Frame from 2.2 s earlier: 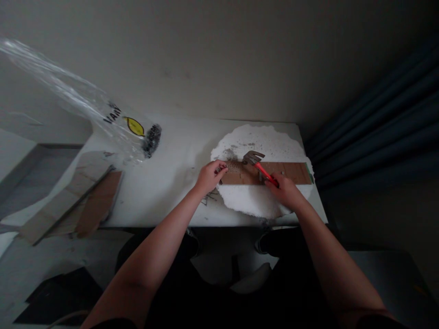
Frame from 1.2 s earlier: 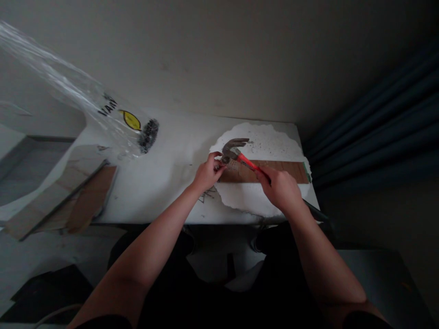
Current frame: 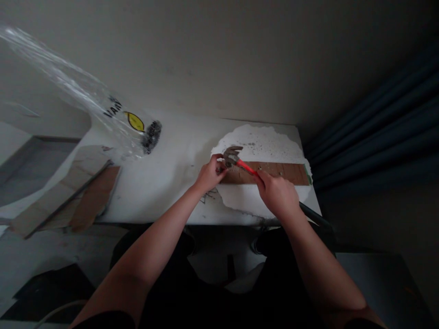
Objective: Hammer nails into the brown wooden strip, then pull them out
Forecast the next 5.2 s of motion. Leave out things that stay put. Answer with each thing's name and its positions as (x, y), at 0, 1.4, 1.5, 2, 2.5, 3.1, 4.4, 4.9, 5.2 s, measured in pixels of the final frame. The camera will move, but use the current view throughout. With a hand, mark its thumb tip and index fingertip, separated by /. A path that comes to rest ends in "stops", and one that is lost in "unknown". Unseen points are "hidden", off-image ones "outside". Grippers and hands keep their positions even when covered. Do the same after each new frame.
left hand: (226, 171)/(224, 159) (226, 172)/(224, 159) (226, 171)/(225, 159) (226, 171)/(225, 160) (228, 170)/(225, 169) (228, 170)/(226, 170) (228, 170)/(225, 172) (226, 171)/(224, 166) (211, 161)/(210, 161)

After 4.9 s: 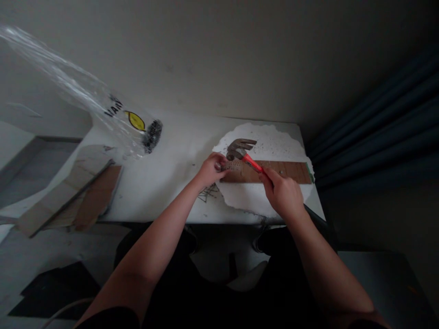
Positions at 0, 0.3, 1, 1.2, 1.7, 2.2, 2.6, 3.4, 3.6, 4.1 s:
claw hammer with red and black handle: (257, 165) (249, 172) (249, 174) (265, 165) (268, 169) stops
left hand: (228, 170)/(226, 165) (213, 159)/(212, 160) (203, 184)/(200, 182) (195, 194)/(196, 190) (197, 186)/(198, 185) (229, 168)/(228, 163) (230, 170)/(234, 168) (231, 165)/(231, 164) stops
right hand: (262, 177)/(263, 170) (256, 180)/(256, 175) (256, 181)/(257, 176) (268, 174)/(269, 169) (271, 176)/(272, 172) stops

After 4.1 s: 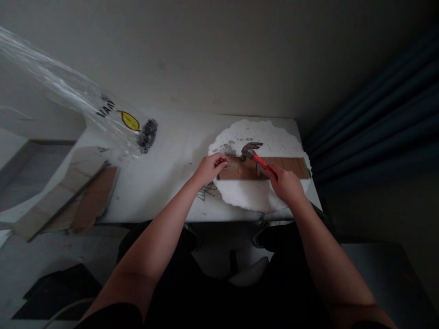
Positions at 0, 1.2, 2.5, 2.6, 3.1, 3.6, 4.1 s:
claw hammer with red and black handle: (264, 164) (250, 164) (252, 164) (249, 166) (250, 166) (253, 167) (250, 170)
left hand: (227, 164)/(227, 163) (227, 166)/(223, 154) (226, 168)/(224, 156) (226, 168)/(224, 157) (226, 168)/(225, 157) (216, 166)/(218, 152) (202, 169)/(202, 166)
right hand: (266, 171)/(268, 170) (257, 172)/(258, 166) (257, 173)/(258, 168) (257, 174)/(257, 169) (257, 174)/(257, 168) (257, 176)/(257, 170) (255, 178)/(256, 172)

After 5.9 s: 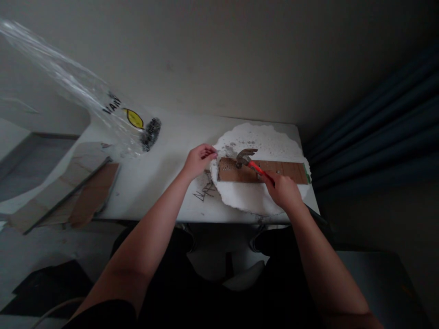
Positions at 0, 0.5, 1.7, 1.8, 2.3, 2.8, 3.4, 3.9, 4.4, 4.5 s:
small metal nail: (215, 153) (229, 164) (228, 165) (228, 165) (229, 165) (228, 166) (228, 167) (228, 168) hidden hidden
left hand: (216, 157)/(215, 154) (230, 166)/(230, 163) (230, 169)/(229, 158) (230, 168)/(228, 158) (230, 168)/(227, 156) (230, 169)/(228, 158) (230, 170)/(229, 158) (228, 169)/(228, 165) (217, 165)/(222, 159) (216, 164)/(222, 158)

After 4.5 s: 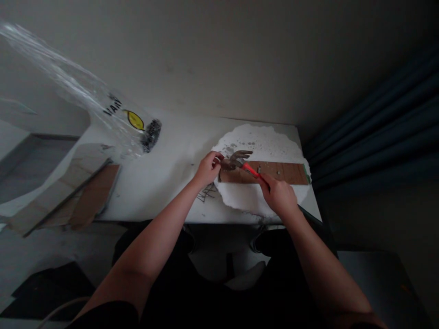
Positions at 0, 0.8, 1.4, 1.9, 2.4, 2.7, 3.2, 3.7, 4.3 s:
claw hammer with red and black handle: (252, 172) (251, 173) (256, 172) (257, 172) (257, 172) (258, 172) (261, 170) stops
small metal nail: hidden hidden hidden hidden hidden (216, 159) (230, 165) stops
left hand: (218, 165)/(223, 159) (205, 170)/(207, 168) unknown

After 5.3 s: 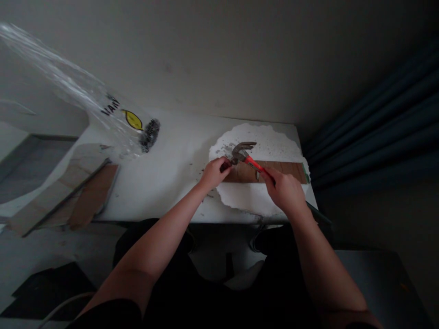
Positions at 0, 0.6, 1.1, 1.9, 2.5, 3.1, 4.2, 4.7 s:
left hand: (232, 168)/(231, 167) (232, 168)/(230, 167) (228, 169)/(229, 164) (233, 168)/(231, 168) (231, 168)/(230, 168) (217, 165)/(222, 160) (202, 186)/(203, 186) (204, 170)/(204, 168)

